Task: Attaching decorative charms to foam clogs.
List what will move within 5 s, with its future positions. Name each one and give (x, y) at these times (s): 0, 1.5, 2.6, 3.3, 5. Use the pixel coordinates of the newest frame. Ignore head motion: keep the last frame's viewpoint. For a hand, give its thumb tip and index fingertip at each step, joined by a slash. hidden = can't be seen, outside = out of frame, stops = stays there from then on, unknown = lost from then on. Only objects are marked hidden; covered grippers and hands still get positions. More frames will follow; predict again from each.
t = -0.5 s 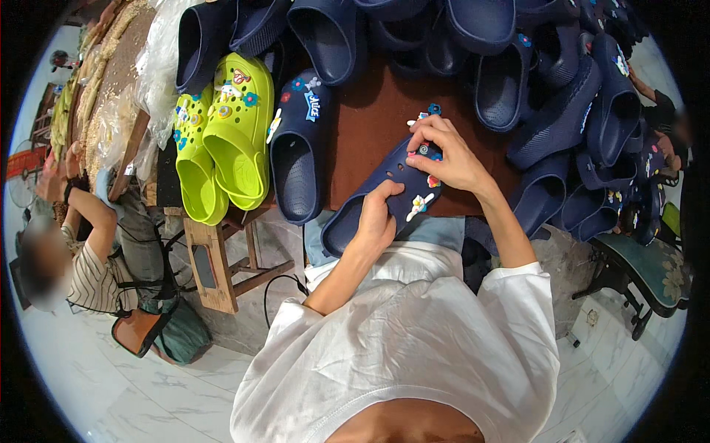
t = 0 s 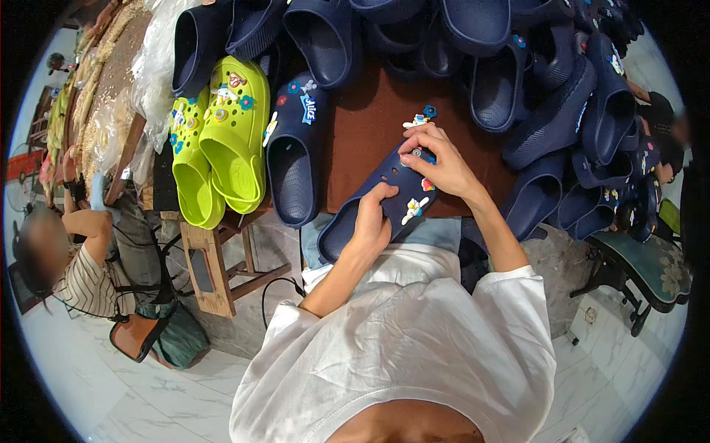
pink swirl candy charm: (408, 157) (370, 166) hidden hidden (409, 174)
left hand: (395, 188)/(403, 177) (358, 188)/(375, 178) (398, 189)/(394, 181) stops
right hand: (406, 163)/(406, 154) (435, 156)/(439, 151) (402, 180)/(403, 172) (407, 178)/(405, 168) (453, 139)/(447, 132)

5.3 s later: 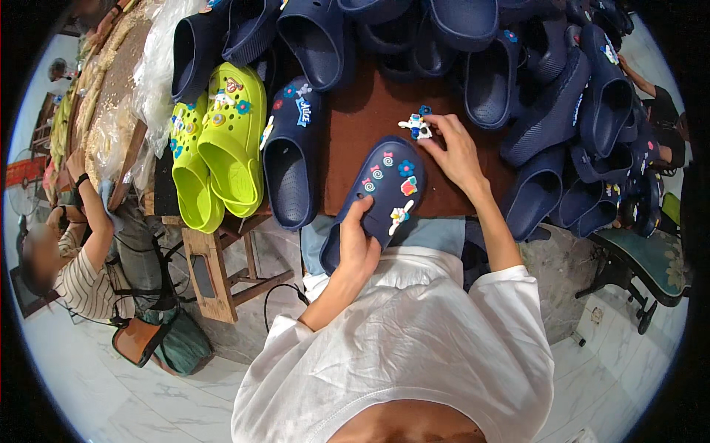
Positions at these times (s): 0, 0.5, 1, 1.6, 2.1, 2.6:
pink swirl candy charm: (376, 173) (364, 166) (363, 166) (363, 164) (368, 163) (394, 156)
pink swirl candy charm: (368, 186) (357, 180) (357, 179) (356, 177) (361, 175) (387, 168)
small blue charm: (415, 133) (415, 133) (415, 133) (419, 143) (431, 147) (382, 190)
small white charm with black stud: (425, 132) (433, 137) (429, 142) (441, 131) stops
left hand: (369, 198)/(374, 190) (358, 193)/(366, 185) (358, 191)/(366, 184) (352, 198)/(361, 186) (346, 195)/(363, 184) (372, 188)/(385, 183)
right hand: (427, 139)/(430, 120) (428, 146)/(432, 127) (425, 153)/(433, 131) (425, 150)/(436, 140) (435, 151)/(441, 146) (401, 186)/(398, 179)

